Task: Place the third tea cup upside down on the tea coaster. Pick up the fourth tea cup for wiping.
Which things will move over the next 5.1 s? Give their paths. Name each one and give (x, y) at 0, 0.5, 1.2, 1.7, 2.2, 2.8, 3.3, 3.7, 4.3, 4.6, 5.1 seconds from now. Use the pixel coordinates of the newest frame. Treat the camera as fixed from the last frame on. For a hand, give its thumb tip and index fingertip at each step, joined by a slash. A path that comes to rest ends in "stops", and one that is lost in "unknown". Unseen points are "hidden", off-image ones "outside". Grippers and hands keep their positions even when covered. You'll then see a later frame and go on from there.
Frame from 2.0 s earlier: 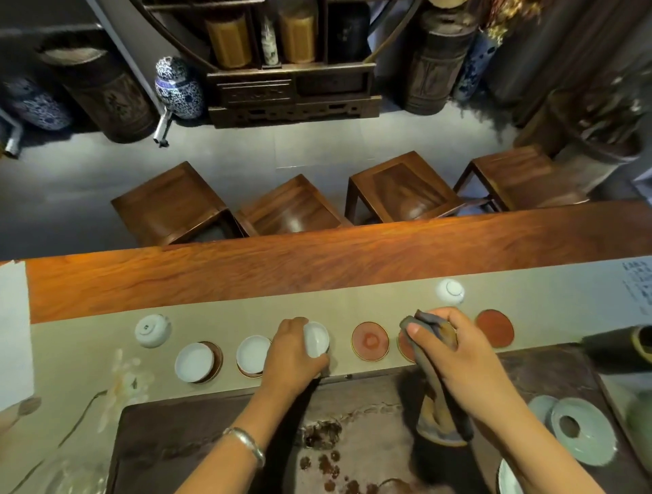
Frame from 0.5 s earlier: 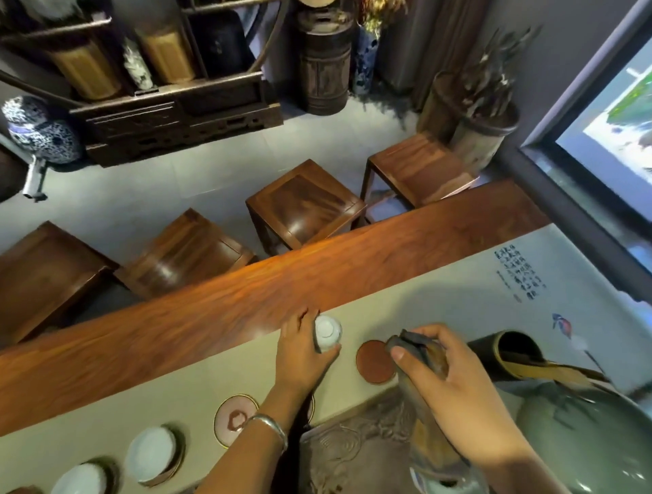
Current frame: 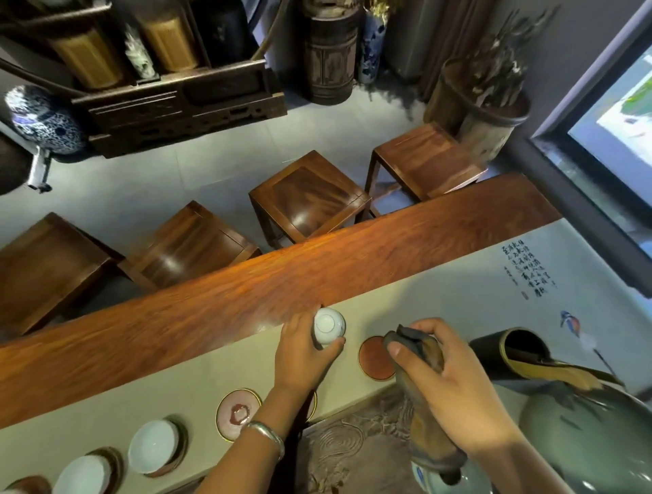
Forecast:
grey-brown tea towel: (426, 402) outside outside hidden hidden hidden hidden hidden hidden hidden hidden
small white tea cup: (328, 326) (276, 471) hidden hidden hidden hidden hidden hidden hidden hidden hidden
left hand: (342, 339)/(320, 305) (316, 439)/(288, 383) outside unknown
right hand: (390, 345)/(399, 335) (355, 445)/(371, 426) outside unknown

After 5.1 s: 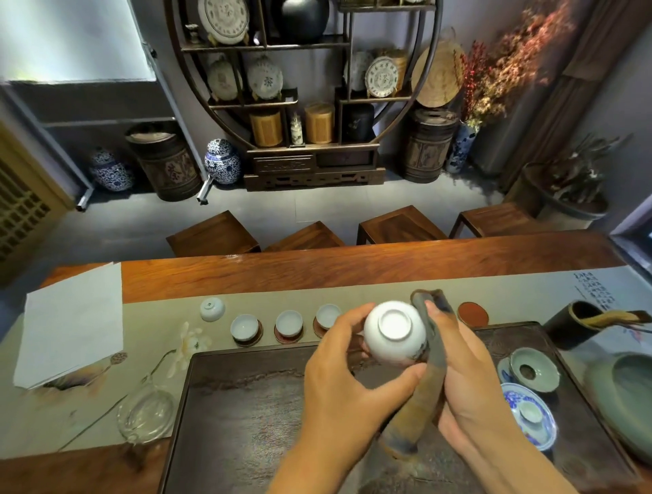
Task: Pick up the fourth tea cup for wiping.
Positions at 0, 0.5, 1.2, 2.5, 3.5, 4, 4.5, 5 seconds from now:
grey-brown tea towel: (423, 382) (433, 386) (442, 398) (450, 402) (455, 412) (467, 408) (462, 400) (462, 398)
small white tea cup: (394, 332) (398, 331) (393, 340) (402, 359) (409, 373) (420, 368) (412, 374) (413, 371)
left hand: (427, 374)/(391, 309) (422, 384)/(383, 297) (403, 377)/(384, 310) (422, 401)/(381, 320) (427, 414)/(406, 331) (426, 405)/(407, 323) (432, 411)/(412, 326) (421, 400)/(402, 330)
right hand: (420, 305)/(396, 298) (425, 309)/(392, 305) (414, 320)/(391, 313) (420, 330)/(389, 332) (418, 341)/(393, 344) (437, 335)/(406, 340) (425, 342)/(399, 345) (424, 345)/(404, 343)

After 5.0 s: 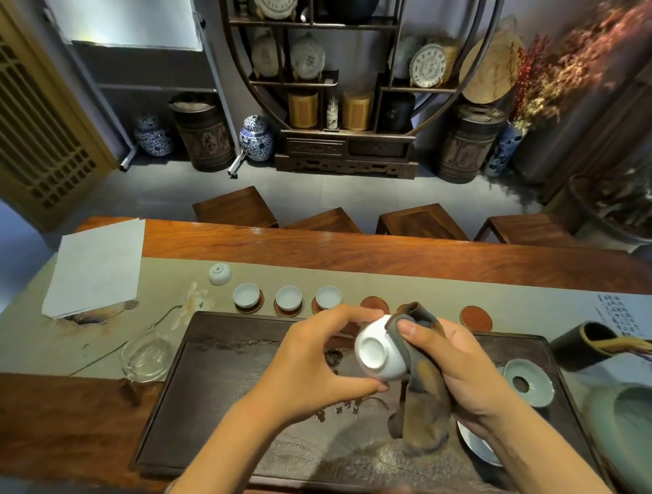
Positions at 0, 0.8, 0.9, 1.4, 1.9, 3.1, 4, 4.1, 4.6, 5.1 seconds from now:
grey-brown tea towel: (422, 382) (423, 393) (421, 394) (418, 397) (421, 389) (419, 363) (416, 357) (415, 361) (437, 353) (466, 318)
small white tea cup: (381, 349) (376, 348) (378, 360) (372, 368) (377, 360) (370, 332) (359, 325) (358, 327) (367, 329) (377, 292)
left hand: (385, 379)/(378, 309) (393, 383)/(380, 322) (386, 387)/(388, 320) (385, 385)/(385, 331) (386, 375)/(383, 326) (378, 344)/(377, 315) (378, 342)/(364, 309) (373, 345)/(359, 311) (378, 347)/(364, 311) (392, 299)/(372, 282)
right hand: (394, 325)/(377, 322) (395, 341)/(380, 338) (393, 339)/(379, 340) (381, 339)/(374, 346) (380, 331)/(379, 341) (385, 353)/(391, 357) (377, 356)/(378, 350) (376, 359)/(378, 352) (415, 328)/(422, 333) (446, 291)/(451, 290)

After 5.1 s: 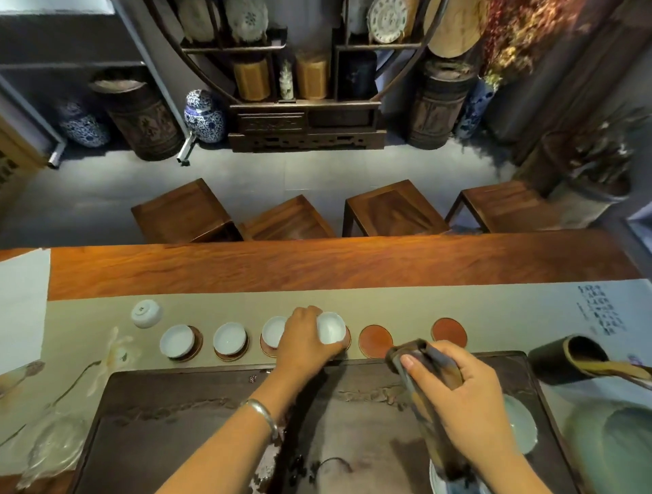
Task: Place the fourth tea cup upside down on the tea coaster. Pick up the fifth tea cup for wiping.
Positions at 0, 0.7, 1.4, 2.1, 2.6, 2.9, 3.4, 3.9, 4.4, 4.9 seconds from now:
grey-brown tea towel: (428, 402) (430, 374) (322, 401) (165, 390) (164, 361) (160, 361) (185, 402) outside outside outside
small white tea cup with base mark: (146, 313) (146, 313) (146, 313) (144, 312) (157, 314) (151, 312) (158, 342) (232, 438) (270, 447) (272, 446)
left hand: (348, 338)/(325, 314) (353, 341)/(327, 309) (193, 366)/(186, 345) (139, 325)/(121, 309) (154, 322)/(143, 303) (151, 318)/(137, 301) (141, 364)/(143, 322) (221, 493)/(231, 424) outside/(277, 431) outside/(279, 433)
right hand: (402, 360)/(407, 360) (404, 339)/(416, 346) (296, 377)/(309, 376) (156, 364)/(157, 371) (171, 342)/(158, 329) (165, 340)/(155, 327) (181, 355)/(181, 362) (214, 429)/(222, 430) (246, 459)/(267, 447) (251, 453)/(262, 436)

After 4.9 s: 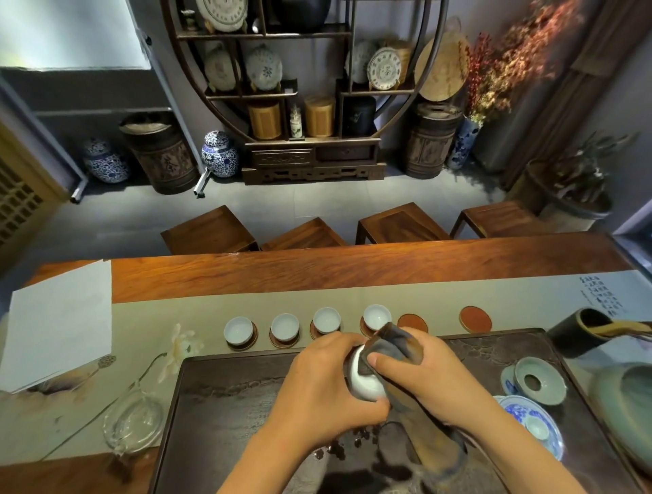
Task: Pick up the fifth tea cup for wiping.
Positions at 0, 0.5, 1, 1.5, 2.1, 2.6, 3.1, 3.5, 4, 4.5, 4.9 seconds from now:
grey-brown tea towel: (410, 402) (409, 402) (392, 357) (405, 391) (408, 362) (433, 411) (429, 407) (435, 404) (436, 413) stops
small white tea cup with base mark: (366, 374) (364, 376) (364, 368) (367, 377) (371, 376) (385, 377) (389, 365) (395, 360) (392, 371) (390, 368) (391, 376)
left hand: (387, 398)/(382, 347) (384, 402)/(380, 345) (387, 395)/(378, 343) (385, 398)/(378, 344) (390, 399)/(384, 348) (392, 408)/(390, 340) (393, 397)/(386, 308) (403, 396)/(390, 326) (399, 407)/(382, 339) (398, 404)/(387, 335) (402, 409)/(392, 335)
right hand: (367, 358)/(370, 351) (369, 360)/(374, 353) (377, 365)/(376, 347) (377, 351)/(384, 344) (387, 373)/(389, 362) (400, 339)/(379, 349) (404, 330)/(374, 337) (418, 329)/(384, 336) (405, 338)/(374, 344) (405, 341)/(383, 347) (406, 344)/(385, 355)

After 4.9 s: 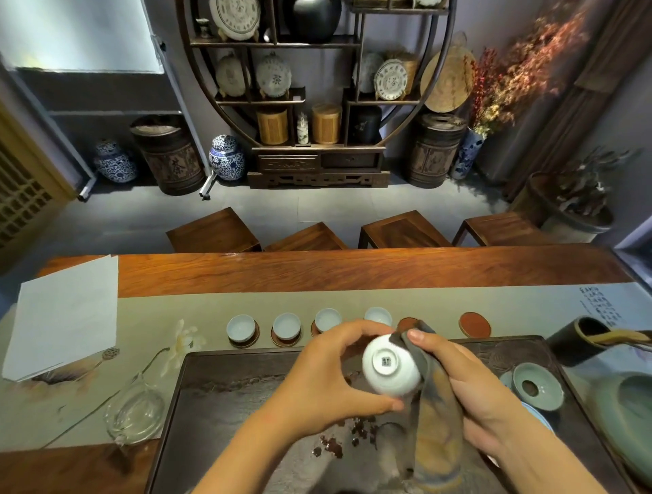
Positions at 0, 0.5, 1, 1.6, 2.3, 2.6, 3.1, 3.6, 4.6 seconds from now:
grey-brown tea towel: (435, 405) (431, 397) (425, 382) (420, 385) (439, 407) (418, 396) (423, 394) (437, 409) (403, 380)
small white tea cup with base mark: (391, 366) (392, 356) (389, 336) (384, 344) (395, 379) (387, 351) (396, 348) (388, 374) (362, 379)
left hand: (401, 400)/(393, 330) (402, 397)/(390, 321) (412, 368)/(387, 314) (414, 380)/(393, 317) (399, 401)/(405, 328) (411, 384)/(385, 321) (414, 379)/(388, 319) (394, 401)/(389, 342) (379, 404)/(375, 351)
right hand: (406, 337)/(386, 348) (410, 332)/(387, 335) (410, 320)/(388, 319) (398, 323)/(380, 326) (400, 340)/(387, 354) (407, 330)/(378, 331) (419, 326)/(385, 323) (403, 341)/(393, 347) (375, 375)/(377, 373)

